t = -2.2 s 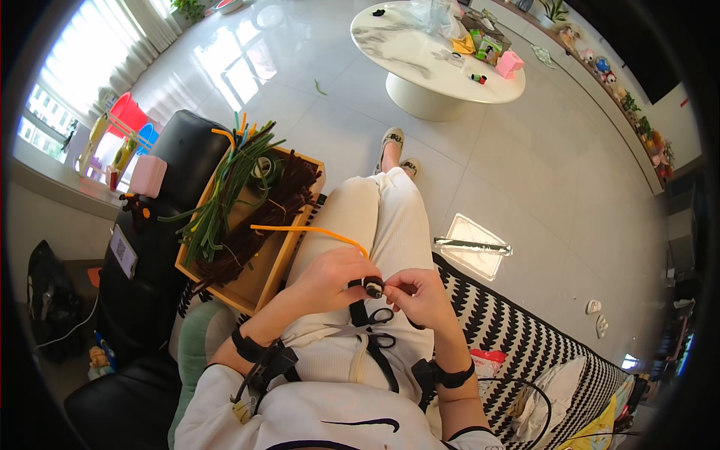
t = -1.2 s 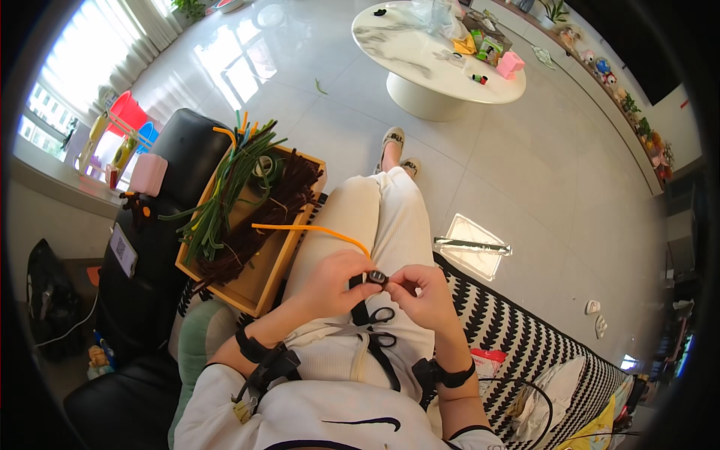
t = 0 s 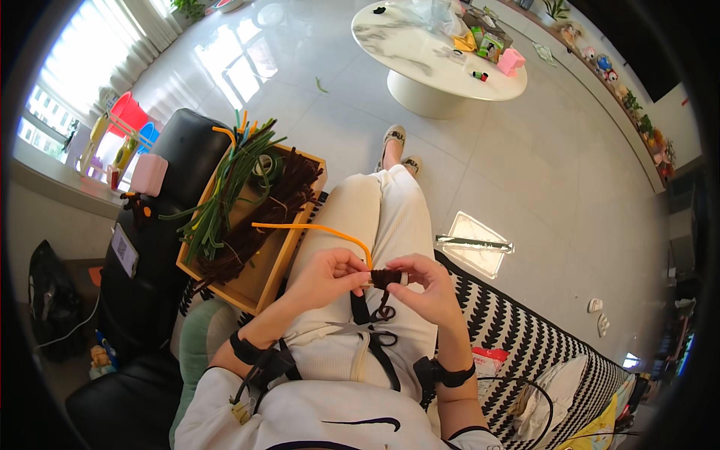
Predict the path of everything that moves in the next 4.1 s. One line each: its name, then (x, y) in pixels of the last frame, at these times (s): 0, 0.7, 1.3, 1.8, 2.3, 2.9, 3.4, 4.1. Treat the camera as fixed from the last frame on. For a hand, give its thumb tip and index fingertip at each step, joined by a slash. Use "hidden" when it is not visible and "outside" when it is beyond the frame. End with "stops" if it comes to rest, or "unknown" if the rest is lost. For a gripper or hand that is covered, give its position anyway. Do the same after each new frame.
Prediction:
brown pipe cleaner: (385, 279) (384, 282) (388, 294) (384, 275) (385, 280) (381, 283) (373, 285) (372, 293)
white marker with black cap: (382, 278) (384, 280) (385, 290) (384, 271) (385, 270) (380, 263) (379, 273) (385, 282)
left hand: (366, 275)/(366, 270) (364, 284)/(366, 277) (370, 289)/(370, 268) (381, 296)/(380, 259) (379, 302)/(378, 268) (373, 293)/(374, 274) (362, 282)/(371, 269) (364, 299)/(371, 279)
right hand: (391, 283)/(392, 265) (396, 285)/(398, 272) (400, 327)/(388, 277) (381, 309)/(390, 262) (382, 304)/(392, 269) (378, 294)/(388, 279) (385, 285)/(378, 267) (387, 287)/(383, 273)

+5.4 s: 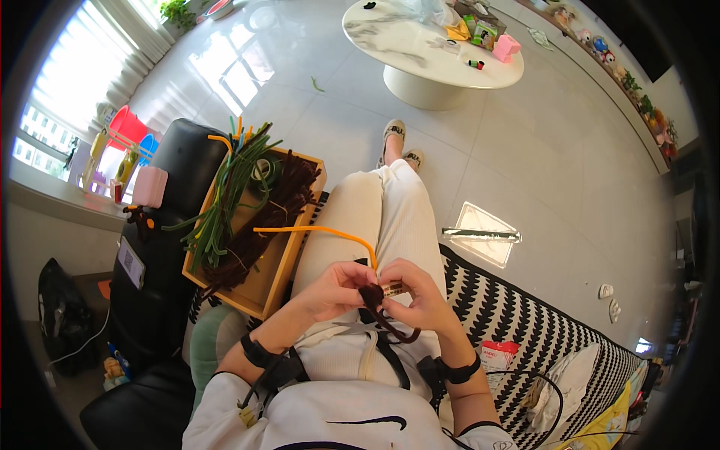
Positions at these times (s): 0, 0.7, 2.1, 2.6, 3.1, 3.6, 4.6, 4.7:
brown pipe cleaner: (372, 297) (374, 296) (366, 263) stops
left hand: (364, 297)/(371, 281) (368, 297)/(377, 282) (357, 264)/(361, 251) (361, 264)/(358, 250) (364, 270)/(361, 254) (367, 274)/(363, 258) (365, 274)/(365, 251) (367, 276)/(366, 253)
right hand: (383, 300)/(382, 282) (380, 300)/(389, 284) (404, 278)/(402, 270) (376, 294)/(382, 293) (377, 286)/(384, 285) (380, 275)/(385, 276) stops

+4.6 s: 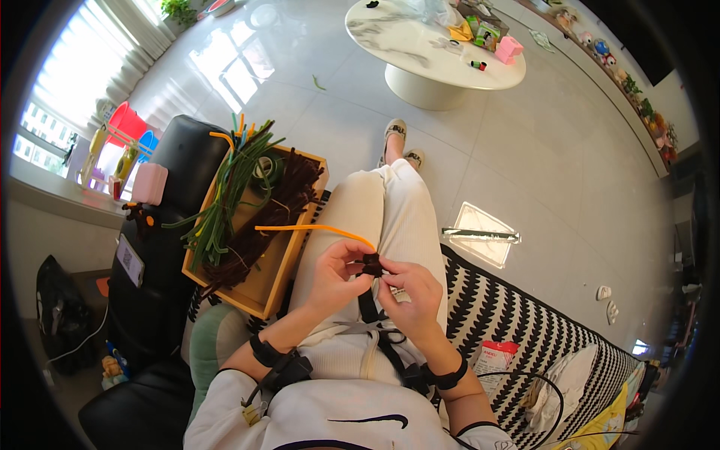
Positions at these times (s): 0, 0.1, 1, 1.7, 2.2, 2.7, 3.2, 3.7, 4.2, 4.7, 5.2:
left hand: (368, 274)/(368, 251) (370, 275)/(370, 252) (373, 271)/(376, 254) (371, 271)/(378, 254) (376, 274)/(377, 256) (371, 271)/(373, 255) (373, 270)/(375, 254) (373, 268)/(374, 253) (374, 269)/(376, 255) (377, 275)/(381, 258) (376, 280)/(374, 261)

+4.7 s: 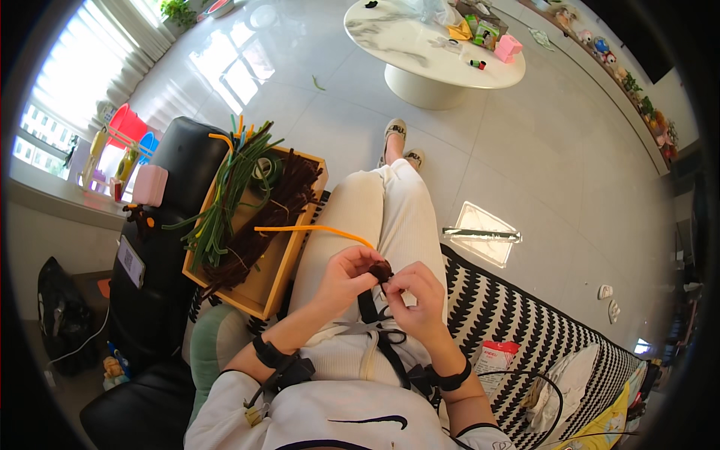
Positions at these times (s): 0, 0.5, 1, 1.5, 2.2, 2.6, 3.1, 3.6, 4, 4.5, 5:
brown pipe cleaner: (381, 271) (378, 275) (379, 274) (375, 274) (375, 274) (382, 273) (385, 275) (386, 280) (386, 278) (387, 279) (388, 286)
left hand: (376, 276)/(380, 259) (375, 281)/(372, 262) (374, 279)/(373, 263) (365, 278)/(368, 263) (366, 279)/(374, 257) (373, 283)/(385, 257) (374, 276)/(391, 262) (378, 278)/(391, 267) (379, 279)/(390, 267) (378, 279)/(393, 262) (388, 291)/(396, 267)
right hand: (391, 285)/(396, 287) (389, 288)/(396, 290) (388, 288)/(395, 289) (396, 276)/(397, 269) (416, 271)/(420, 269) (434, 273)/(436, 269) (398, 287)/(403, 277) (399, 287)/(404, 281) (397, 287)/(403, 276) (407, 281)/(404, 275) (396, 290)/(404, 284)

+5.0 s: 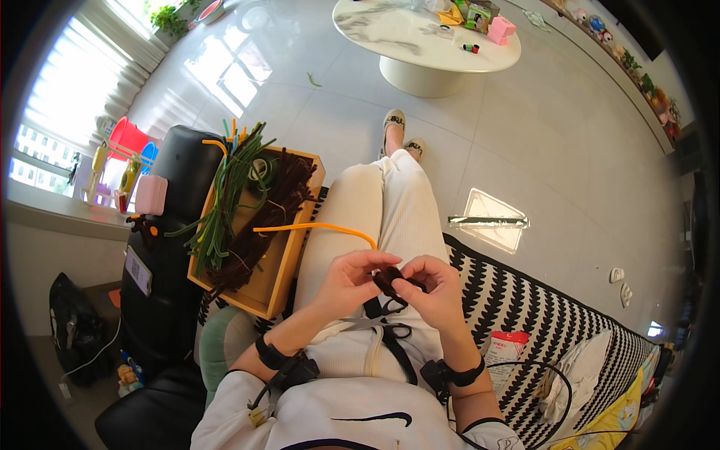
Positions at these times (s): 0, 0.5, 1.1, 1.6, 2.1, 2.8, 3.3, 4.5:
left hand: (387, 285)/(395, 260) (380, 275)/(388, 262) (376, 269)/(383, 257) (377, 277)/(388, 264) (373, 267)/(383, 254) stops
right hand: (395, 284)/(403, 277) (394, 277)/(398, 272) (386, 286)/(380, 286) (393, 286)/(391, 289) (407, 277)/(396, 279) (401, 273)/(399, 266) (411, 266)/(409, 255) (399, 294)/(398, 290)

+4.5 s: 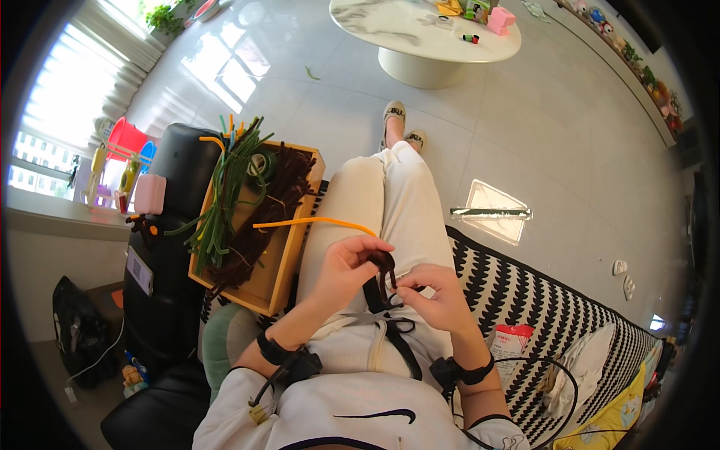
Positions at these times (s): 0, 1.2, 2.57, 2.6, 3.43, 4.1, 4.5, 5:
brown pipe cleaner: (382, 263) (372, 269) (386, 299) (385, 299) (390, 283) (386, 274) (388, 267) (392, 273)
left hand: (377, 265)/(388, 246) (367, 275)/(381, 263) (380, 296)/(384, 286) (380, 298)/(384, 288) (382, 280)/(390, 269) (376, 266)/(383, 262) (381, 268)/(388, 263) (379, 275)/(393, 259)
right hand: (402, 289)/(401, 285) (385, 282)/(388, 277) (391, 293)/(384, 303) (391, 294)/(384, 302) (399, 283)/(404, 284) (399, 281)/(404, 276) (396, 276)/(402, 276) (399, 284)/(400, 260)

